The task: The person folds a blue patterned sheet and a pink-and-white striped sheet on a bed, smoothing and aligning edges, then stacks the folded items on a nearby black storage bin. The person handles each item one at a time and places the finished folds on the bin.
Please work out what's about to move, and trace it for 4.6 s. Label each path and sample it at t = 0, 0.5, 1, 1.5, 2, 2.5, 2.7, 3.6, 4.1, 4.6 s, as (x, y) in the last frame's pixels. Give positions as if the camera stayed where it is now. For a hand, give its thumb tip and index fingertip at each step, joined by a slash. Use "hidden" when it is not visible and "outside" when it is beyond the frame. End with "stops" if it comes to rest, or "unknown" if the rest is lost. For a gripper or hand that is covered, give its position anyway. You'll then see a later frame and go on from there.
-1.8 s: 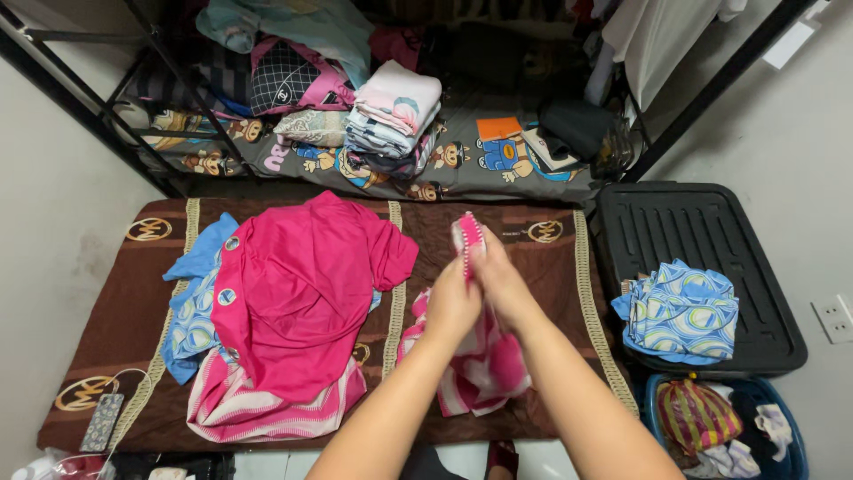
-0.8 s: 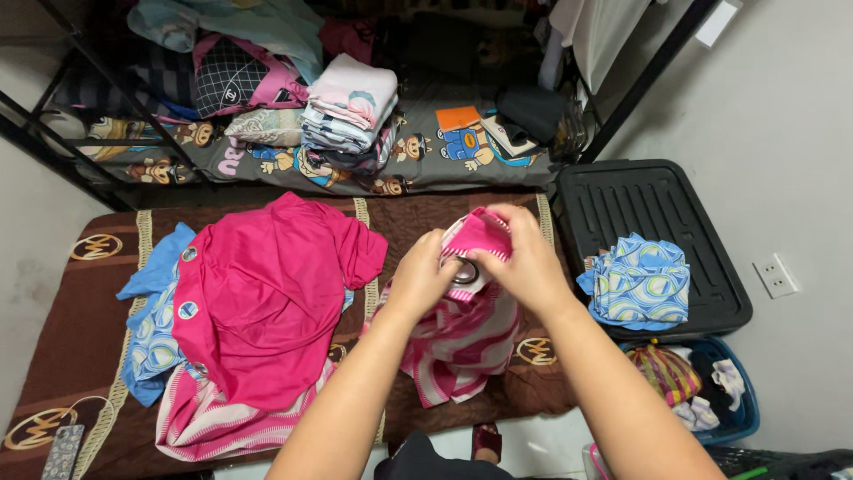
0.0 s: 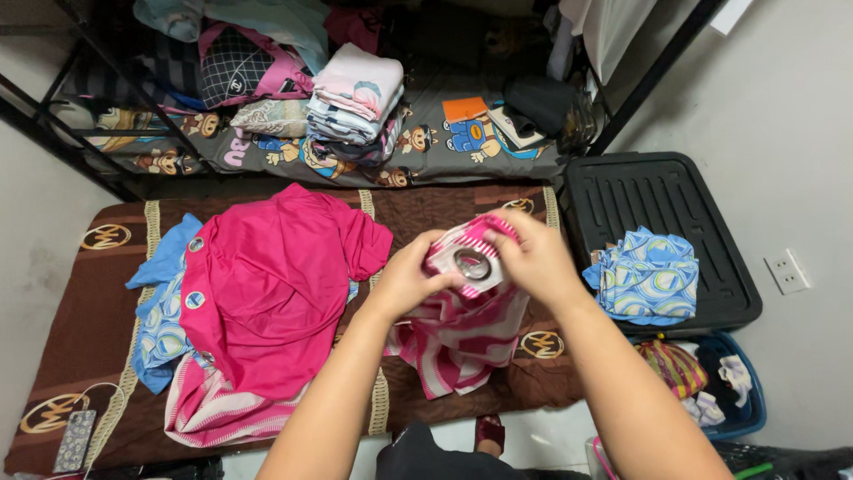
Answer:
pink-and-white striped curtain with grommets: (462, 313) (463, 326) (458, 302) (455, 303) (443, 307) (409, 306) (411, 314) (561, 274) (474, 324) (490, 311)
left hand: (456, 281)/(447, 238) (470, 256)/(458, 241) (310, 239)/(310, 230) (261, 273)/(268, 263) (241, 277)/(253, 273) (421, 274)/(427, 252) (433, 289)/(434, 262) (416, 308)/(412, 296) (484, 236)/(491, 210) (485, 235)/(484, 194)
right hand: (489, 233)/(488, 218) (487, 246)/(475, 240) (606, 237)/(610, 224) (640, 267)/(649, 249) (617, 271)/(625, 255) (442, 281)/(444, 251) (460, 269)/(458, 257) (791, 161)/(797, 146) (486, 269)/(498, 196) (542, 206)/(547, 190)

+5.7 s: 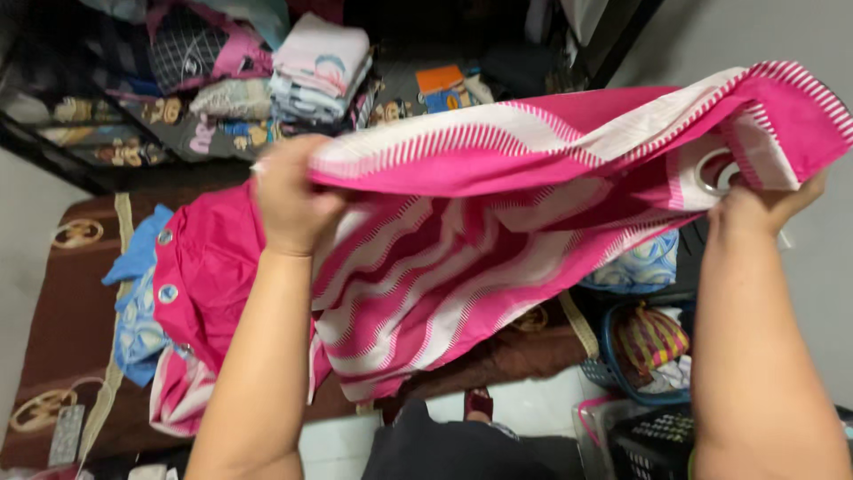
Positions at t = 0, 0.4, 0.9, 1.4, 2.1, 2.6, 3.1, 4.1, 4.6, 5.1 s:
pink-and-white striped curtain with grommets: (493, 227) (497, 253) (518, 249) (424, 257) (427, 313) (430, 305) (416, 288) (322, 311) (338, 324) (360, 321)
left hand: (331, 190)/(323, 161) (297, 224)/(299, 219) (351, 269)/(351, 276) (355, 202)/(376, 198) (428, 267)/(428, 254) (421, 252)/(427, 235) (387, 210)/(387, 211) (152, 219)/(175, 198) (260, 245)/(262, 243) (373, 259)/(372, 256)
right hand: (791, 137)/(780, 113) (729, 155)/(715, 142) (718, 138)/(700, 129) (535, 203)/(539, 188) (442, 263)/(441, 258) (452, 254)/(448, 249) (466, 237)/(466, 210) (418, 301)/(400, 304) (399, 270)/(401, 256) (361, 251)/(371, 227)

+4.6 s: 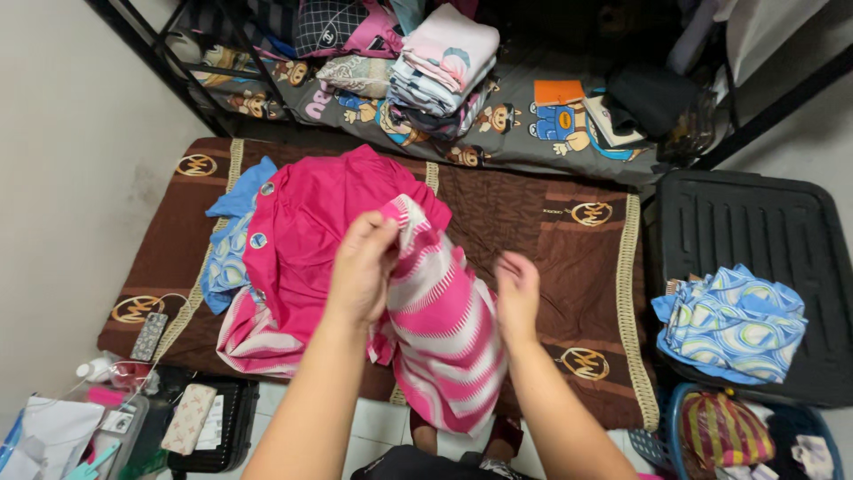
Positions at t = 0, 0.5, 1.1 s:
pink-and-white striped curtain with grommets: (440, 320) (460, 322) (448, 270)
left hand: (385, 221)/(388, 219) (489, 263)/(488, 259) (302, 191)/(301, 190)
right hand: (496, 272)/(501, 257) (478, 250)/(495, 229) (629, 289)/(643, 269)

